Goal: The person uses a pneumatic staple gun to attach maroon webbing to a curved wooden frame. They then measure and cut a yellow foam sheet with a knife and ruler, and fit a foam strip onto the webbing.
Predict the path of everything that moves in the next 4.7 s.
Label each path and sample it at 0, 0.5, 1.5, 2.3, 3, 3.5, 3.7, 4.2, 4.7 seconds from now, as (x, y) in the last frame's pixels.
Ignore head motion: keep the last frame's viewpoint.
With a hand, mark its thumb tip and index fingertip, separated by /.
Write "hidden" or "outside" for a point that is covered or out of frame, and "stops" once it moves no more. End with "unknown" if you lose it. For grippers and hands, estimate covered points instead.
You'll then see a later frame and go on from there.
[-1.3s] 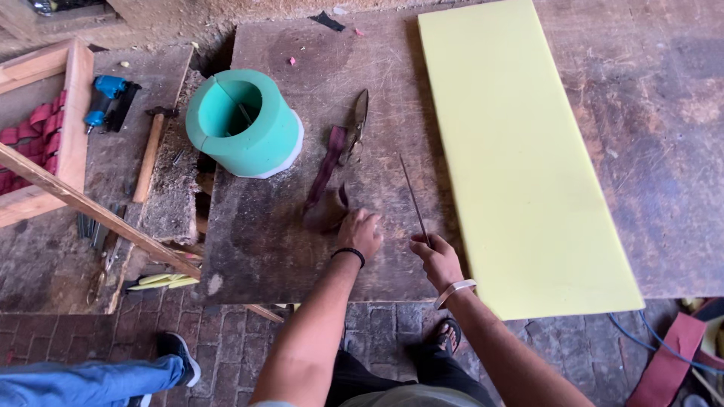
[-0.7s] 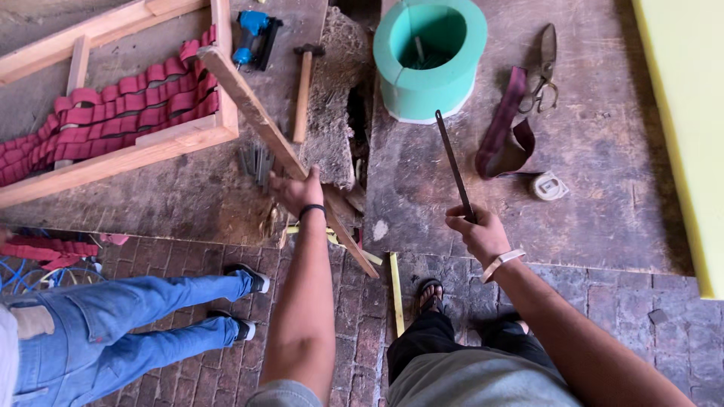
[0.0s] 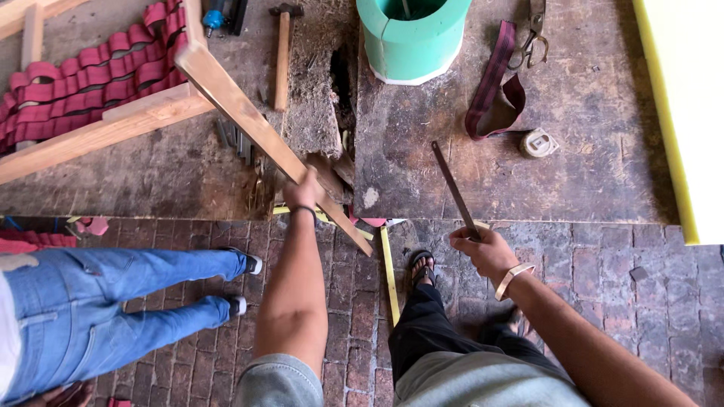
long wooden straightedge: (281, 155) (414, 168) (677, 29) (667, 36) (658, 86) (668, 97) (671, 96) (670, 72) (658, 65)
long thin blade knife: (456, 192) (521, 232) (610, 174) (607, 169) (618, 226) (619, 221) (618, 220) (607, 218) (597, 220)
left hand: (314, 158)/(304, 168) (421, 119)/(409, 130) (658, 51)/(627, 45) (625, 67)/(604, 68) (605, 78)/(580, 59) (611, 101)/(590, 61) (615, 99)/(595, 58) (636, 97)/(612, 51) (624, 102)/(602, 58)
right hand: (453, 242)/(452, 241) (524, 278)/(515, 264) (634, 202)/(665, 173) (626, 200)/(658, 166) (641, 252)/(668, 236) (637, 248)/(665, 233) (636, 248)/(665, 232) (629, 249)/(659, 228) (620, 252)/(652, 227)

